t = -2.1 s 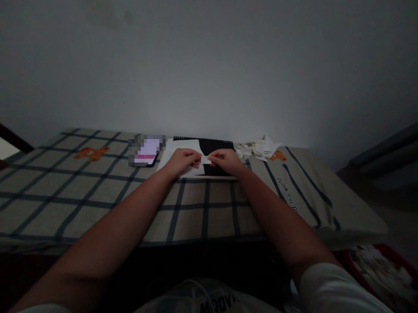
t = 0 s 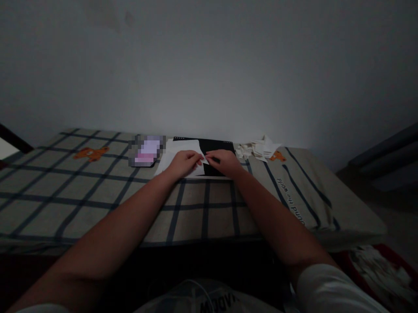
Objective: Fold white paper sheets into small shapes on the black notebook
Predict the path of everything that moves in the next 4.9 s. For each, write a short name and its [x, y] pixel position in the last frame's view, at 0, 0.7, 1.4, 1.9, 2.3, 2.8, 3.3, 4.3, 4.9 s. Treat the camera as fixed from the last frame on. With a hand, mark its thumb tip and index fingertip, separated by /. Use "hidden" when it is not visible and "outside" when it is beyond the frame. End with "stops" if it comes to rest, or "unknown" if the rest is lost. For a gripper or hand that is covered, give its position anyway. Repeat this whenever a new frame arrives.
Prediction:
larger creased white paper: hidden [201, 157] [212, 154] [220, 157] [221, 158] [221, 158] [221, 158] [221, 158] [219, 153]
flat white paper sheet: [182, 148] [182, 148] [180, 156] [178, 157] [175, 156] [175, 157] [173, 151] [171, 164] hidden
black spiral notebook: [210, 168] [210, 168] [210, 168] [210, 168] [203, 162] [201, 162] [204, 157] [201, 160] [207, 166]
left hand: [202, 155]/[202, 162] [203, 164]/[203, 164] [193, 180]/[193, 169] [182, 174]/[189, 163] [178, 170]/[184, 158] [177, 172]/[184, 160] [161, 167]/[168, 146] [189, 180]/[192, 173] [189, 179]/[190, 169]
right hand: [208, 159]/[205, 158] [235, 150]/[236, 149] [214, 169]/[216, 166] [206, 178]/[205, 171] [205, 180]/[204, 174] [208, 177]/[209, 176] [212, 169]/[213, 165] [208, 171]/[206, 166] [212, 166]/[212, 160]

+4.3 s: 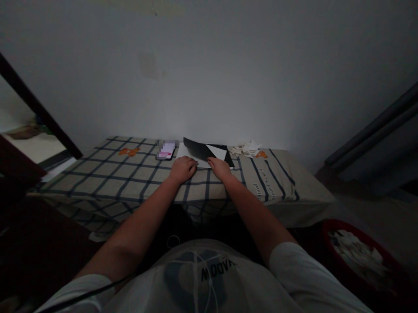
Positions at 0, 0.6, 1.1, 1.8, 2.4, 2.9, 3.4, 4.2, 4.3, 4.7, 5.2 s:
larger creased white paper: [218, 152] [217, 149] [215, 150] [204, 144] [205, 148] [208, 147] [205, 148] [204, 148] [204, 148] [204, 151] [205, 147]
left hand: [196, 166]/[198, 163] [196, 168]/[196, 162] [200, 164]/[200, 161] [201, 145]/[201, 149] [202, 148]/[196, 141] [209, 152]/[205, 142] [206, 147]/[204, 142] [202, 146]/[200, 145] [202, 146]/[200, 146] [202, 147]/[201, 147] [194, 139]/[201, 143]
right hand: [209, 162]/[208, 159] [212, 158]/[212, 155] [220, 157]/[220, 159] [212, 147]/[211, 147] [211, 147]/[212, 151] [210, 150]/[212, 155] [211, 148]/[213, 153] [215, 153]/[217, 153] stops

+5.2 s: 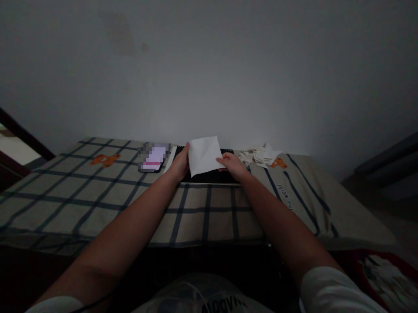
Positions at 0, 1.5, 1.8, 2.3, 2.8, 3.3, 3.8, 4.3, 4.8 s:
larger creased white paper: [204, 156] [205, 160] [204, 162] [210, 163] [209, 164] [208, 169] stops
left hand: [190, 144]/[199, 149] [203, 155]/[202, 157] [205, 156]/[203, 158] [205, 156]/[206, 159] [208, 160]/[204, 163] [206, 158]/[205, 162] [206, 160]/[200, 163] [205, 157]/[202, 160] [204, 157]/[203, 160]
right hand: [216, 159]/[221, 161] [211, 168]/[211, 164] [209, 166]/[206, 163] [213, 160]/[212, 159] [212, 159]/[211, 158] [211, 164]/[209, 162] [211, 163]/[212, 166] [213, 162]/[212, 163] [213, 161]/[214, 162]

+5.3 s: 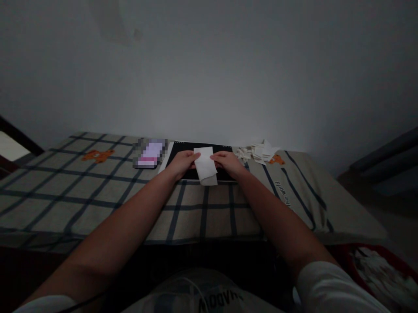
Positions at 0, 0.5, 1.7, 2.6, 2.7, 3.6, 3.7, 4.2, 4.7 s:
larger creased white paper: [206, 164] [205, 165] [209, 163] [207, 157] [207, 156] [205, 155] [204, 154] [206, 151] [207, 149]

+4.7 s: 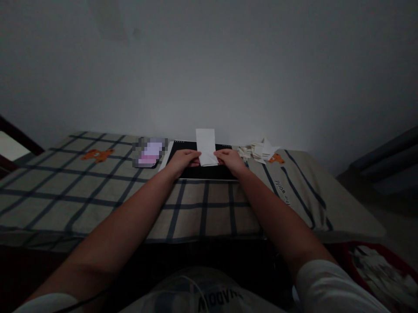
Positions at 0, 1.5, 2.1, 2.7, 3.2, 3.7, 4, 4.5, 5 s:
larger creased white paper: [206, 148] [207, 145] [209, 144] [205, 147] [205, 152] [205, 154] [206, 156] [207, 160] [207, 164]

